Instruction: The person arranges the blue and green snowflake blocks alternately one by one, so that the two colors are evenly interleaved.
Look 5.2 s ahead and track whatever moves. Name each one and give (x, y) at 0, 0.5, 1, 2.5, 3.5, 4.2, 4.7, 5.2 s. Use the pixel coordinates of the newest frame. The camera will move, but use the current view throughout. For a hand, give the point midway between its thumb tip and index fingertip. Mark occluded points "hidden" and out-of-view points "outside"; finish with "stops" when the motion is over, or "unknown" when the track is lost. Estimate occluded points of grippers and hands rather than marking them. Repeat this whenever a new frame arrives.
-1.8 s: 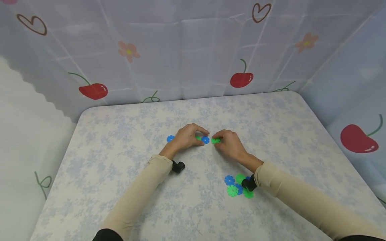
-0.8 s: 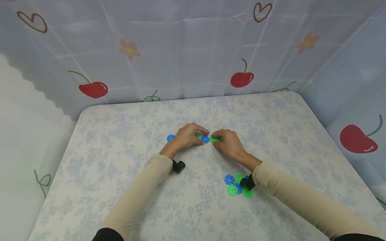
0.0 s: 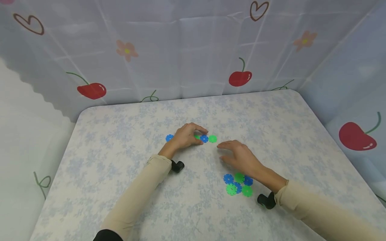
blue snowflake block: (228, 179) (228, 179) (228, 179) (224, 180) (224, 152) (222, 140) stops
left hand: (207, 138) (207, 138) (214, 137) (217, 139) stops
right hand: (220, 152) (230, 183) (230, 184) (222, 180) (223, 153) (222, 140) stops

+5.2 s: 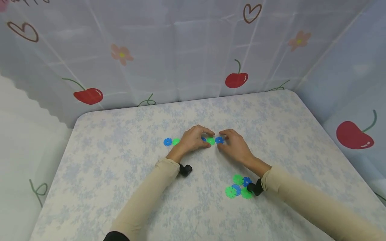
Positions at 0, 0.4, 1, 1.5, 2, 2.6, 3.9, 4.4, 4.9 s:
green snowflake block: (231, 192) (231, 192) (230, 192) (229, 193) (228, 191) (227, 172) (228, 141) stops
left hand: (214, 140) (214, 140) (215, 140) (223, 141) stops
right hand: (220, 139) (223, 161) (231, 194) (230, 195) (229, 193) (227, 173) (229, 141) stops

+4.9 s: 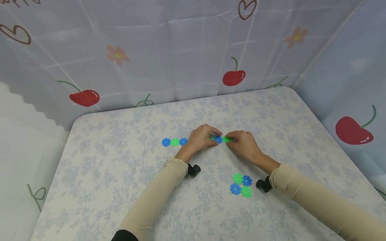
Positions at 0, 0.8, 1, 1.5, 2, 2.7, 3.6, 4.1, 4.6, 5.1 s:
blue snowflake block: (247, 181) (247, 181) (247, 181) (247, 181) (248, 181) (250, 182) (244, 161) (239, 145) (237, 140) (236, 138)
left hand: (222, 140) (222, 140) (222, 140) (227, 138) stops
right hand: (227, 140) (240, 156) (244, 164) (248, 178) (249, 182) (251, 184) (245, 162) (240, 146) (237, 140) (236, 139)

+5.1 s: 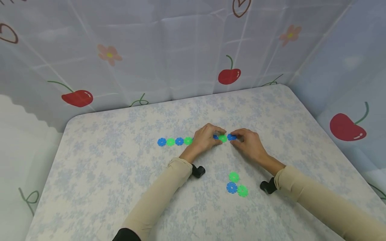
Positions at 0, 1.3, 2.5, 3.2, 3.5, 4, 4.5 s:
green snowflake block: (242, 191) (242, 191) (243, 191) (244, 193) (245, 189) (246, 169) (242, 150)
left hand: (226, 137) (227, 138) (235, 137) stops
right hand: (232, 138) (242, 153) (242, 193) (244, 196) (245, 191) (247, 171) (243, 150)

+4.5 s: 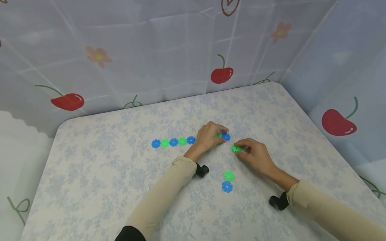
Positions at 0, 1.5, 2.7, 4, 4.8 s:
green snowflake block: (236, 149) (235, 136) stops
blue snowflake block: (227, 187) (227, 187) (227, 188) (230, 190) (240, 159)
left hand: (229, 136) (229, 136) (234, 136) (238, 134) (238, 135)
right hand: (237, 149) (235, 136) (228, 189) (230, 190) (241, 158)

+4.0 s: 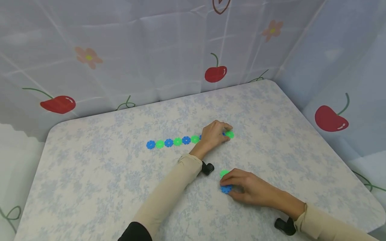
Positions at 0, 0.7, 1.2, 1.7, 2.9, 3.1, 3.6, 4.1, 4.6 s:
blue snowflake block: (226, 189) (236, 157) (238, 141) (240, 133) stops
green snowflake block: (224, 174) (224, 174) (224, 174) (224, 174) (224, 174) (224, 174) (225, 178) (227, 185) (230, 186)
left hand: (233, 133) (233, 133) (233, 134) (233, 134) (233, 133) (233, 133) (236, 133) (242, 132) (242, 132)
right hand: (226, 189) (236, 157) (239, 141) (239, 133) (237, 139) (232, 157) (225, 180) (226, 187) (229, 187)

